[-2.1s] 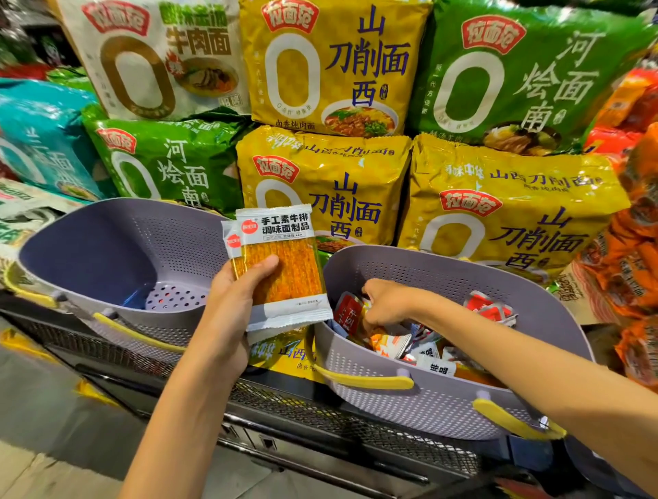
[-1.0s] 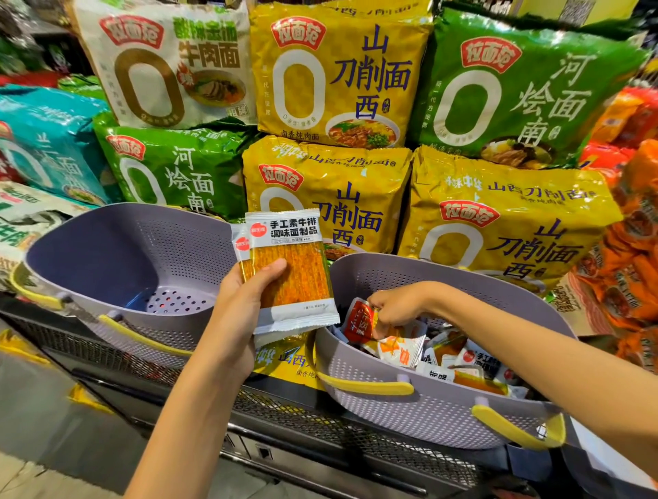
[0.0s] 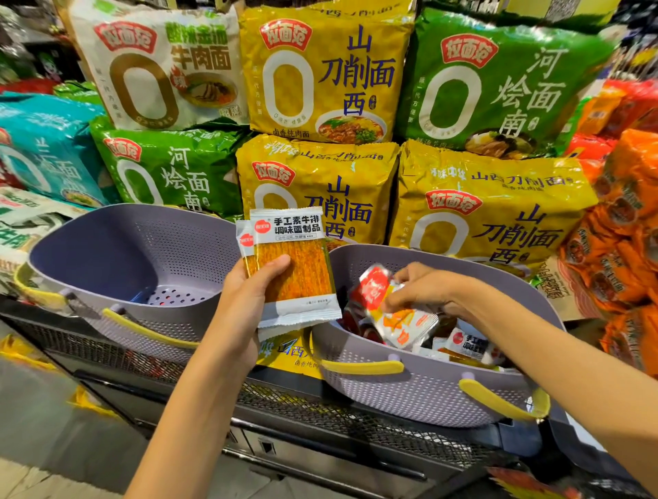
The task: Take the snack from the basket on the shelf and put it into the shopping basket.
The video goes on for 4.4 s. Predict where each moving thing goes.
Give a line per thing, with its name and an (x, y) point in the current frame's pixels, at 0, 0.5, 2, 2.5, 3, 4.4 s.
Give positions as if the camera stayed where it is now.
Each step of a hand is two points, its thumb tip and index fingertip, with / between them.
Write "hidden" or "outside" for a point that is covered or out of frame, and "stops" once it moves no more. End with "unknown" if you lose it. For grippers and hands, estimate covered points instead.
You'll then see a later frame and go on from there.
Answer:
bunch of orange-and-white snack packets: (290, 269) (344, 272) hidden hidden hidden hidden
bunch of red-and-white dried tofu packets: (395, 310) (479, 290) hidden hidden hidden hidden
left hand: (288, 254)/(289, 246) (349, 256)/(349, 248) unknown
right hand: (383, 307)/(387, 297) (504, 289)/(440, 266) unknown

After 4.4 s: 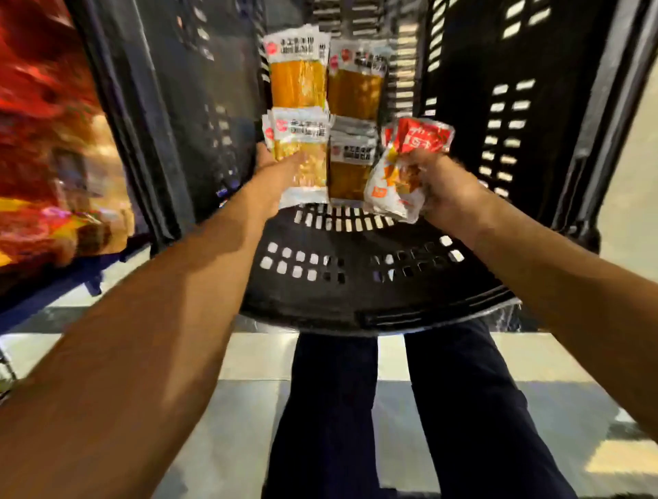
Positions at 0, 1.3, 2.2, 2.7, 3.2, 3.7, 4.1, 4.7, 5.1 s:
bunch of orange-and-white snack packets: (300, 157) (301, 172) stops
bunch of red-and-white dried tofu packets: (407, 170) outside hidden hidden hidden hidden hidden outside outside
left hand: (307, 157)/(278, 146) (318, 407)/(288, 334) unknown
right hand: (391, 164)/(386, 161) outside unknown

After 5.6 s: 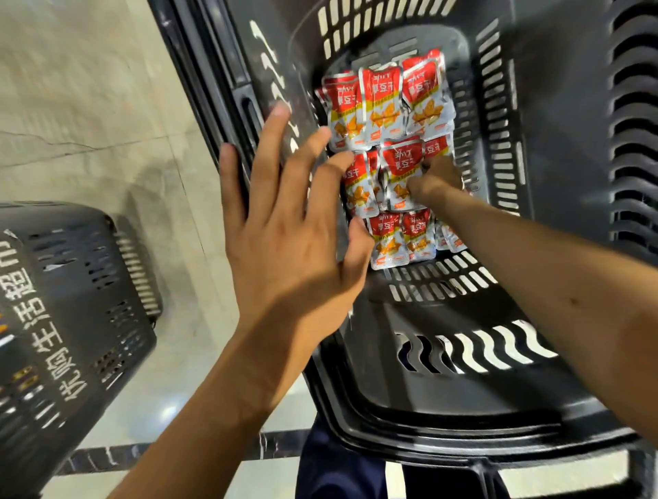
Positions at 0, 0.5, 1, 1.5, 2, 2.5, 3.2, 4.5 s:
left hand: (349, 210)/(334, 154) (348, 216)/(336, 163) (355, 242)/(348, 183) unknown
right hand: (407, 178)/(412, 170) (398, 181)/(415, 165) (435, 236)/(451, 203) unknown

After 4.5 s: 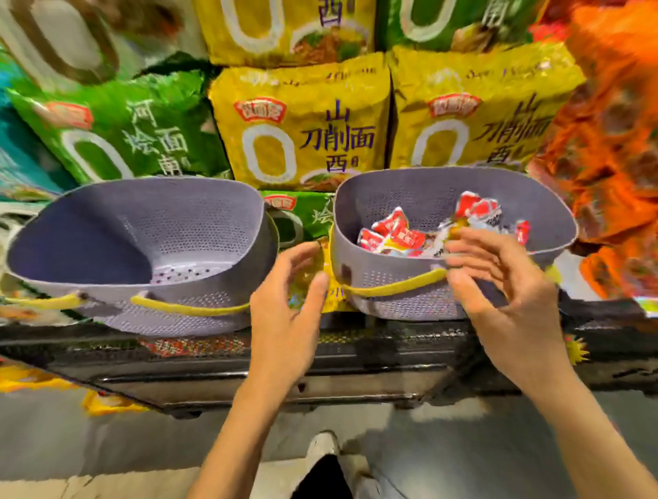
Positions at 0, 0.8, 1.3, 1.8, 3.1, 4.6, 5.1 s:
bunch of red-and-white dried tofu packets: hidden (407, 257) (408, 181) (377, 165) (382, 166) (396, 175) (384, 166)
left hand: (326, 270)/(323, 245) (370, 184)/(372, 171) (417, 181)/(408, 178) (379, 162)/(379, 142) (382, 161)/(378, 142) (407, 178)/(397, 158) (404, 168)/(381, 149)
right hand: (454, 267)/(458, 231) (398, 247)/(399, 251) (423, 148)/(422, 148) (400, 269)/(404, 256) (419, 219)/(429, 220) (427, 128)/(438, 141) (395, 233)/(391, 210)

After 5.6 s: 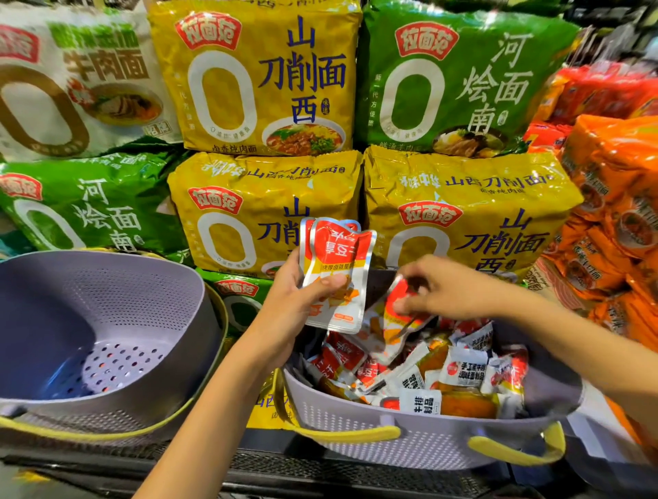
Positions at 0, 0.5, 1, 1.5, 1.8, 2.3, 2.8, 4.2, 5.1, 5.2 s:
bunch of red-and-white dried tofu packets: (336, 275) (356, 289) (336, 276) (331, 274) (330, 273) (330, 273) (322, 268) (314, 261) stops
bunch of red-and-white dried tofu packets: hidden hidden hidden hidden (364, 331) (466, 317) (385, 338) (344, 364) (399, 320) (407, 311)
left hand: (344, 279)/(339, 247) (346, 270)/(352, 281) (349, 280)/(343, 257) (349, 282)/(331, 244) (340, 278)/(329, 243) (346, 284)/(331, 247) (334, 278)/(322, 247) (327, 269)/(313, 239) (325, 266)/(317, 240) (325, 266)/(318, 242)
right hand: (387, 310)/(402, 304) (377, 271)/(382, 251) (379, 226)/(389, 242) (353, 352)/(350, 320) (381, 316)/(381, 310) (436, 270)/(428, 280) (380, 337)/(371, 319) (331, 366)/(336, 361) (386, 309)/(380, 299) (403, 304)/(390, 291)

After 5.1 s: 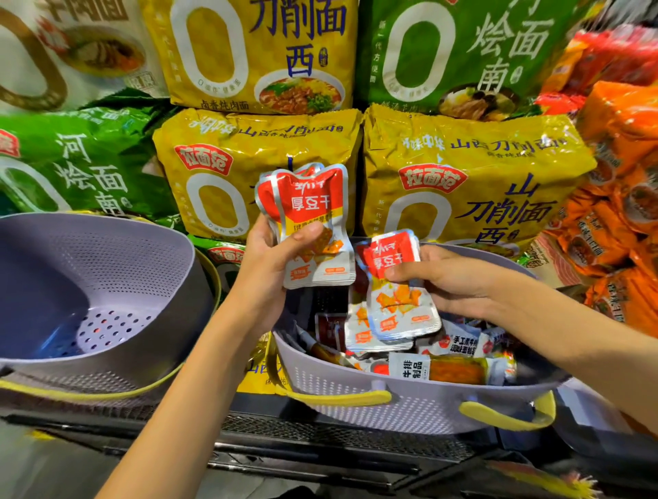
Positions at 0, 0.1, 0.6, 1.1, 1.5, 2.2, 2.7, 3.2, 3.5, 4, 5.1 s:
bunch of red-and-white dried tofu packets: (307, 226) (310, 227) (340, 229) outside hidden hidden hidden hidden hidden hidden hidden
bunch of red-and-white dried tofu packets: (395, 289) (403, 279) (465, 269) outside hidden hidden hidden hidden hidden hidden hidden
left hand: (319, 229)/(311, 203) (319, 230)/(312, 205) (354, 224)/(352, 208) outside unknown
right hand: (382, 277)/(376, 267) (399, 271)/(386, 258) (482, 269)/(441, 240) unknown

